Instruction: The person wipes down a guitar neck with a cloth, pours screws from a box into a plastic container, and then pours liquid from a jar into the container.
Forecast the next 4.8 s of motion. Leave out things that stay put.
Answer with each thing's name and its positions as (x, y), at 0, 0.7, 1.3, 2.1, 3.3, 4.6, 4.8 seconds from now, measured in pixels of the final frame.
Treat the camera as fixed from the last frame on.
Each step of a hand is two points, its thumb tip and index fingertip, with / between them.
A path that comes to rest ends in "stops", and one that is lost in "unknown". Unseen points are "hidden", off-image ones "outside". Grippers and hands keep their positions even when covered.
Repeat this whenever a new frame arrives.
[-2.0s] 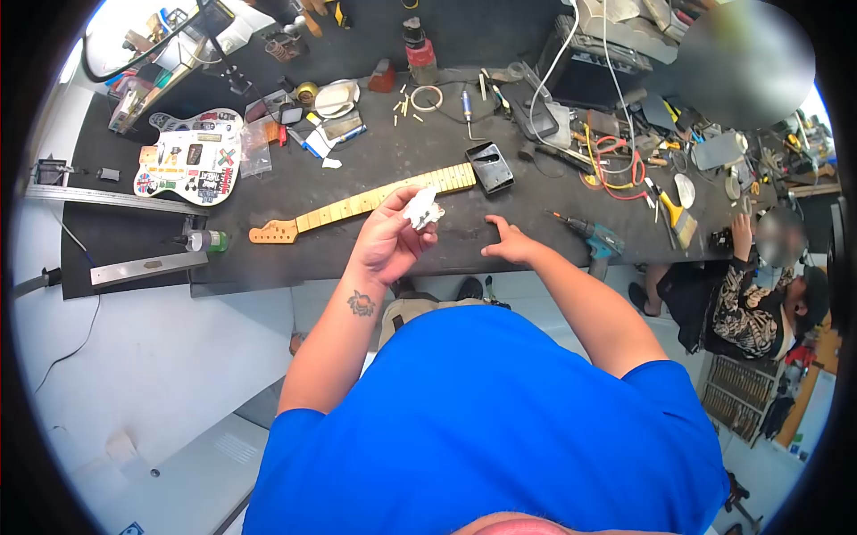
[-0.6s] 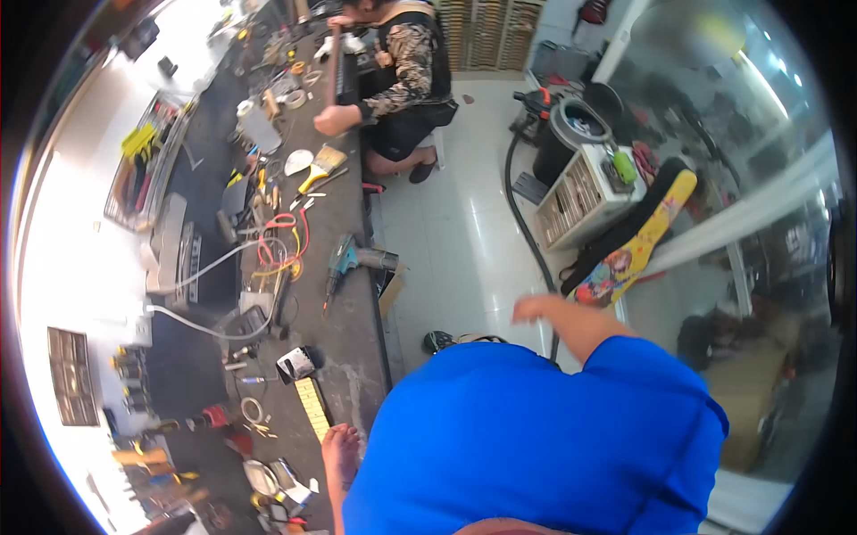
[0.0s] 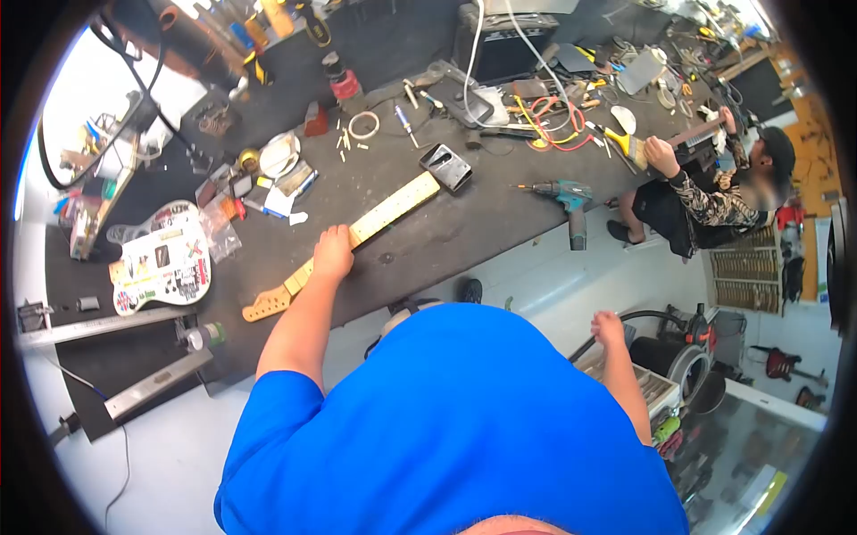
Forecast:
maple guitar neck: (356, 233) (362, 268) stops
left hand: (343, 251)/(343, 231) (379, 217)/(386, 211) (394, 207)/(392, 206) (349, 258)/(351, 252) (354, 317)/(347, 320) (431, 383)/(432, 379) (427, 394)/(426, 393)
right hand: (594, 313)/(593, 314) (555, 345)/(557, 344) (531, 405)/(533, 403) (530, 286)/(531, 294) (486, 301)/(493, 303) (589, 372)/(586, 370) (594, 363)/(593, 366)

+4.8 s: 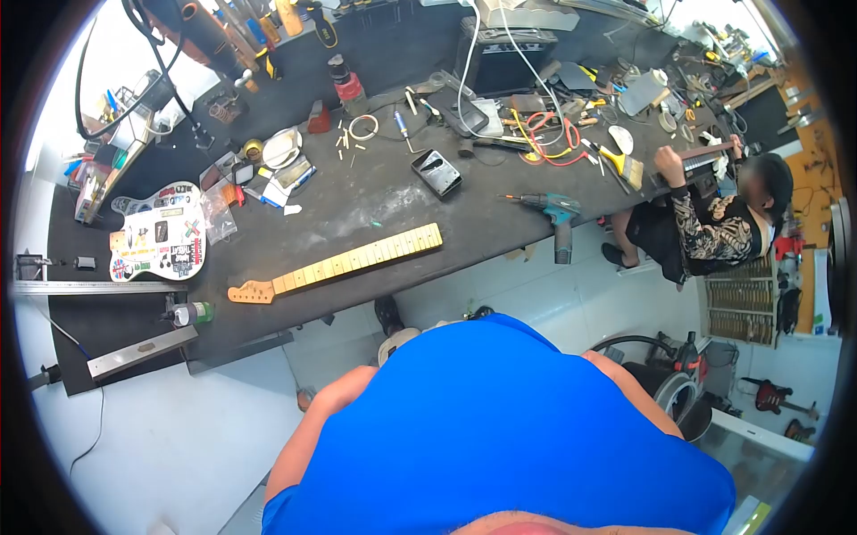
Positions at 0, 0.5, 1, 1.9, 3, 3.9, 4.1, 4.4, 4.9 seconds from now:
white plastic container: hidden hidden hidden hidden (509, 234) (526, 252) (531, 258) (513, 299) (406, 306)
oval perforated plastic insert: hidden hidden hidden hidden hidden hidden hidden (513, 287) (421, 261)
left hand: (392, 388)/(393, 388) (370, 393)/(378, 393) (378, 287)/(371, 285) (375, 295)/(368, 291) (396, 295)/(394, 297) (397, 295)/(394, 297) (400, 293)/(397, 296) (405, 295)/(401, 295) (415, 295)/(416, 266)
right hand: (567, 376)/(566, 380) (563, 376)/(568, 381) (504, 324)/(511, 328) (438, 311)/(446, 312) (521, 224)/(525, 216) (518, 236)/(518, 232) (530, 271)/(528, 269) (514, 316)/(513, 322) (427, 311)/(435, 311)

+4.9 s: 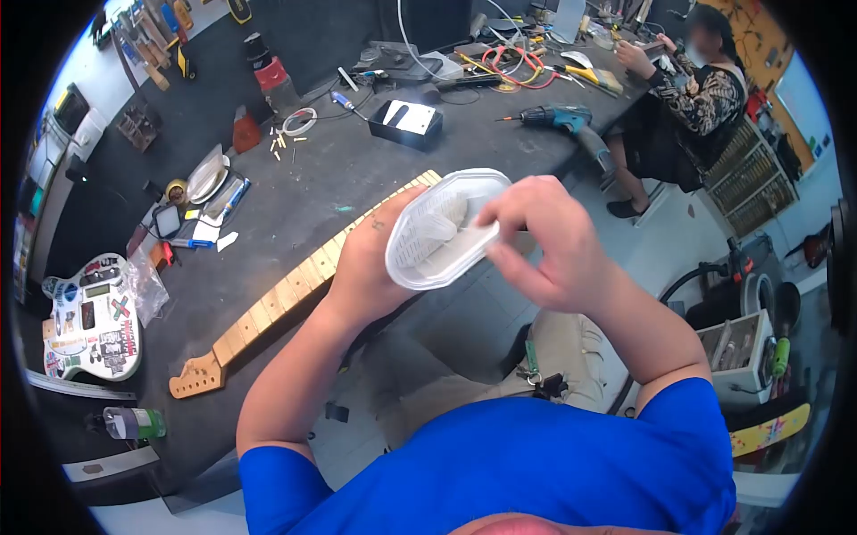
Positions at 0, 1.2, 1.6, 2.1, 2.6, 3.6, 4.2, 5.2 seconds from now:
small black screw box: (406, 124) (406, 124) (406, 124) (406, 124) (411, 112) (506, 56) (676, 181) (645, 180)
white plastic container: (446, 229) (280, 137) (260, 141) (264, 145) (284, 158) (412, 178) (509, 289) (511, 214)
oval perforated plastic insert: (431, 230) (489, 155) stops
small clear plastic packet: (407, 116) (407, 116) (403, 114) (457, 82) (460, 93) (465, 116) stops
left hand: (448, 261)/(428, 189) (319, 178)/(282, 130) (308, 184)/(275, 134) (307, 183)/(276, 137) (311, 199)/(289, 146) (406, 225)/(377, 169) (496, 302)/(484, 270) (479, 224)/(416, 146)
right hand: (490, 248)/(509, 233) (457, 109)/(469, 94) (416, 114)/(426, 108) (468, 75)/(473, 77) (415, 135)/(430, 97) (523, 92)/(529, 67) (684, 216)/(689, 192) (649, 221)/(657, 188)

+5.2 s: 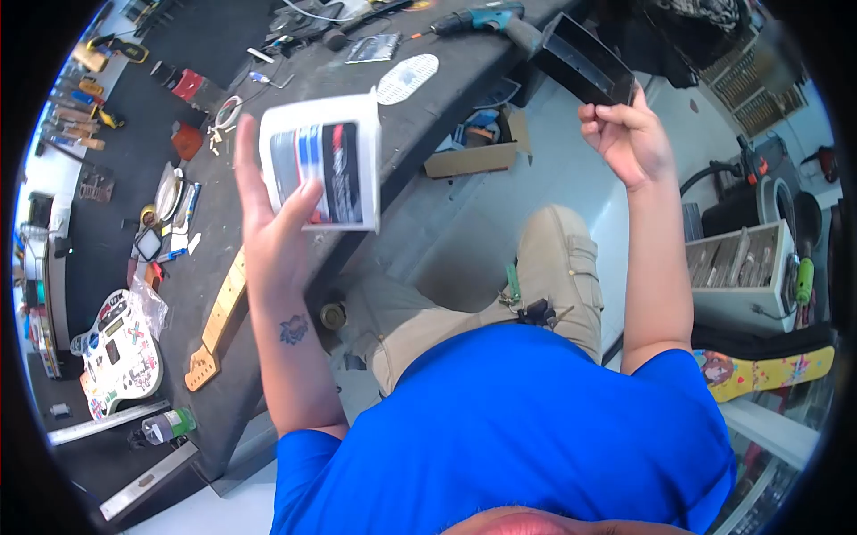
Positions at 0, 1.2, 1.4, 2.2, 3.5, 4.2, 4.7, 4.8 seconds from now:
small black screw box: (583, 62) (185, 76) (144, 110) (163, 105) (263, 108) stops
white plastic container: (323, 163) (232, 151) (218, 151) (197, 168) (220, 185) (228, 181) stops
small clear plastic packet: (374, 48) hidden hidden hidden (356, 51) (341, 18) (380, 38) (383, 40)
left hand: (318, 179)/(258, 122) (235, 185)/(216, 173) (224, 179)/(206, 166) (209, 199)/(183, 177) (221, 214)/(201, 189) (62, 269)/(67, 252) unknown
right hand: (601, 112)/(608, 71) (214, 21)/(229, 22) (154, 75)/(175, 51) (201, 95)/(200, 64) (370, 53)/(386, 36) (363, 21)/(361, 18) (393, 47)/(390, 46) (399, 47)/(396, 44)

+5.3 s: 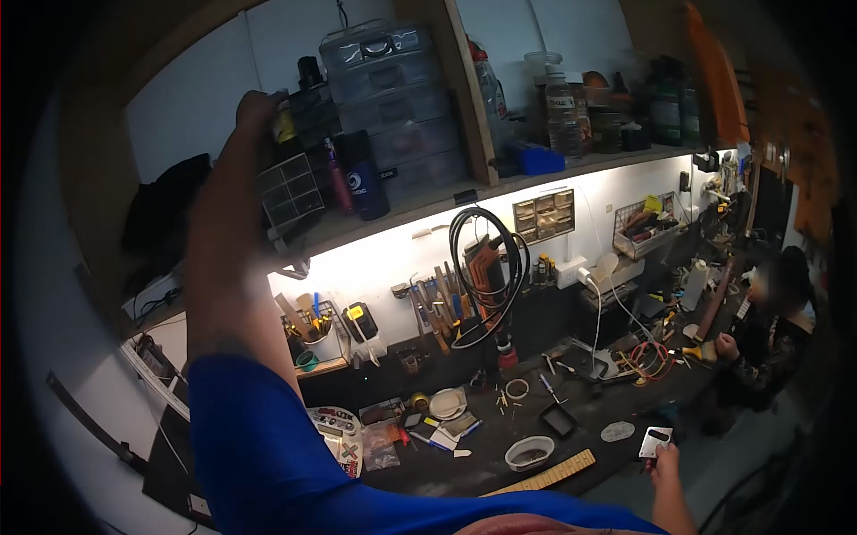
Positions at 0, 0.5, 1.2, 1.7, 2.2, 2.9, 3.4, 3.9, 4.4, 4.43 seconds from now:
small clear plastic packet: (655, 443) (621, 440) hidden hidden hidden hidden (606, 415) stops
glass jar with yellow label: (283, 123) (211, 80) (518, 438) (517, 437) (507, 449) (500, 456) (508, 457) stops
white jar lid: (279, 98) (356, 213) (515, 419) (514, 411) (515, 428) (551, 403) (569, 409) (565, 412) stops
left hand: (285, 91)/(266, 106) (183, 11)/(202, 13) (526, 433)/(489, 415) (537, 436)/(516, 414) (529, 455)/(518, 435) (505, 465)/(501, 445) (497, 465)/(498, 449) (494, 460)/(495, 447) stops
right hand: (659, 444)/(657, 442) (624, 438)/(622, 437) (545, 413)/(541, 400) (513, 419)/(533, 403) (517, 443)/(525, 423) (550, 412)/(541, 398) (569, 410)/(561, 403) (564, 413)/(557, 407) stops

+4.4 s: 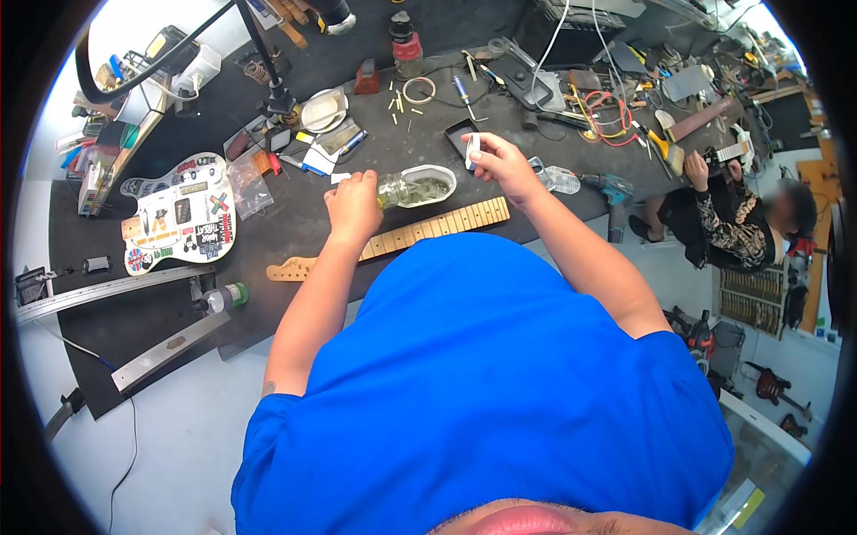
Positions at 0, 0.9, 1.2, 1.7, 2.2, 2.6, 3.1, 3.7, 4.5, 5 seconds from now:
glass jar with yellow label: (394, 190) (389, 192) (390, 192) (390, 191) (388, 190) (338, 184) (294, 233) (353, 490) (279, 530) outside
white jar lid: (473, 151) (471, 154) (472, 155) (471, 155) (474, 158) (462, 156) (448, 165) (404, 262) (283, 409) (262, 443)
left hand: (367, 203)/(370, 184) (364, 195)/(370, 182) (365, 193)/(371, 180) (363, 194)/(370, 178) (388, 210)/(384, 173) (357, 206)/(346, 150) (287, 255)/(291, 193) (350, 490)/(334, 491) (337, 497)/(340, 497) (263, 533)/outside
right hand: (470, 154)/(462, 142) (469, 156)/(460, 143) (470, 157)/(461, 144) (468, 158)/(459, 145) (472, 160)/(466, 146) (459, 161)/(456, 147) (448, 171)/(439, 158) (409, 270)/(392, 259) (281, 414)/(273, 400) (261, 453)/(256, 432)

